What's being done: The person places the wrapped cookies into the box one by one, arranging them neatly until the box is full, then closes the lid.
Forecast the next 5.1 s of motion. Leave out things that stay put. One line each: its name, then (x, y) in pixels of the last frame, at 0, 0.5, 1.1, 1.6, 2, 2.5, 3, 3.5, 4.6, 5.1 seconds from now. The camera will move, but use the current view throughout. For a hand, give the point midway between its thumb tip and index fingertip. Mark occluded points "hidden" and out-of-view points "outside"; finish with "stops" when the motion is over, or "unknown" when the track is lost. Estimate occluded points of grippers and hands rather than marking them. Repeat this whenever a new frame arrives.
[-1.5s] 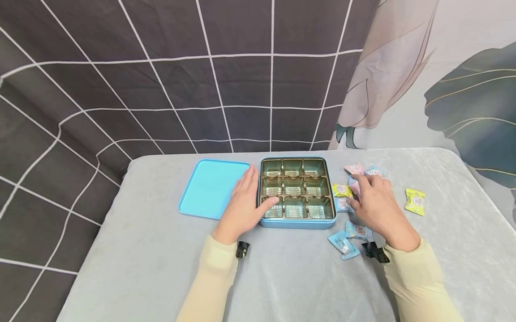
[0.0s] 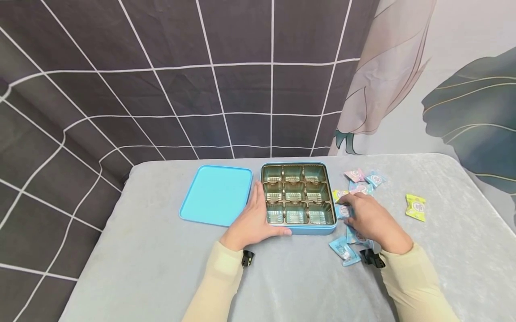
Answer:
blue wrapped cookie: (343, 211) (342, 212) (344, 207) (348, 199) (347, 196) (344, 187) (338, 179) (327, 173) (313, 173) (311, 175)
right hand: (347, 213) (348, 212) (350, 208) (354, 200) (355, 197) (351, 189) (346, 179) (334, 174) (321, 173) (319, 175)

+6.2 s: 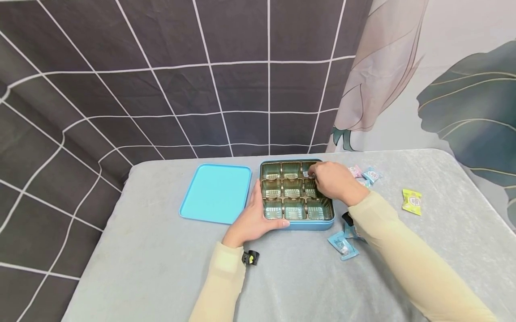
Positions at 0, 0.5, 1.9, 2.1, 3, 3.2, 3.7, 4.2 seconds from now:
blue wrapped cookie: (352, 232) (352, 232) (352, 232) (352, 232) (355, 231) (357, 231) (361, 237) (361, 239)
right hand: (317, 175) (322, 176) (363, 225) (362, 230) (355, 232) (356, 233) (366, 229) (363, 234)

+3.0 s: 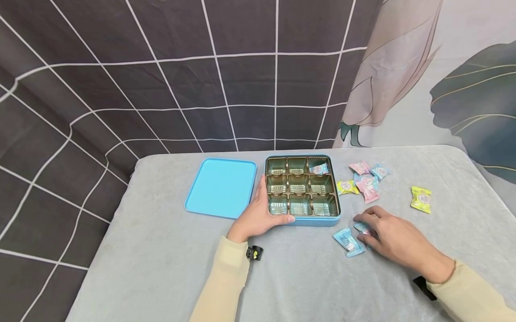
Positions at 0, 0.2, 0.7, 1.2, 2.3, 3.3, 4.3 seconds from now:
blue wrapped cookie: (363, 229) (365, 229) (369, 236) (369, 238) (369, 218) (373, 198) (363, 183)
right hand: (361, 230) (362, 230) (373, 227) (369, 232) (375, 221) (383, 202) (371, 186)

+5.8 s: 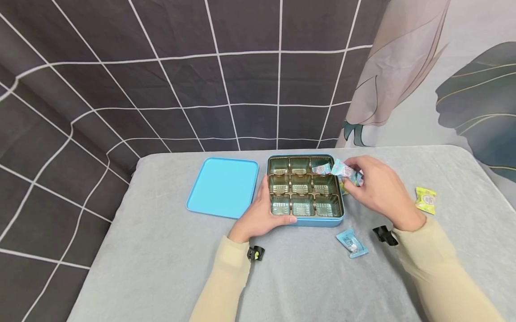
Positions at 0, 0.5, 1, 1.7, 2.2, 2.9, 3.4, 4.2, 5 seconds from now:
blue wrapped cookie: (345, 172) (335, 167) (329, 164) (319, 164) (314, 162) (305, 162) (297, 164) stops
right hand: (350, 173) (343, 169) (337, 164) (326, 163) (320, 161) (311, 160) (305, 163) (308, 164) (302, 166)

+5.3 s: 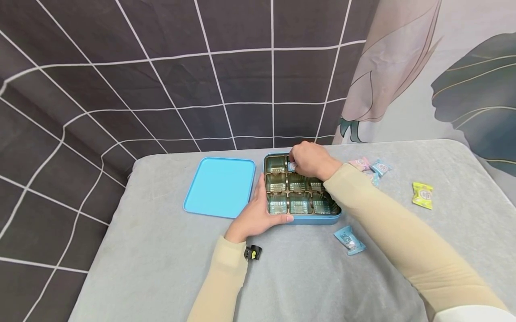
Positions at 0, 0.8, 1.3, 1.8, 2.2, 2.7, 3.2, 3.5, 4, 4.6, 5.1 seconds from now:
right hand: (298, 165) (298, 167) (298, 167) (301, 166) (301, 164) (303, 162) (309, 161) (313, 168) (325, 179) (345, 198) (356, 225)

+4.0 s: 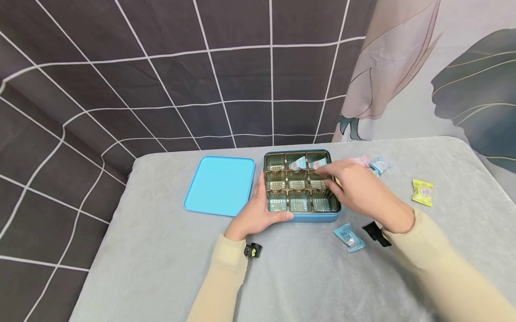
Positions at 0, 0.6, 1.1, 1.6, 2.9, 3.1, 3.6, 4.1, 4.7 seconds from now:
right hand: (325, 177) (344, 196) (355, 222) (347, 230) (361, 229) (361, 230) (357, 233) (352, 245) (353, 243)

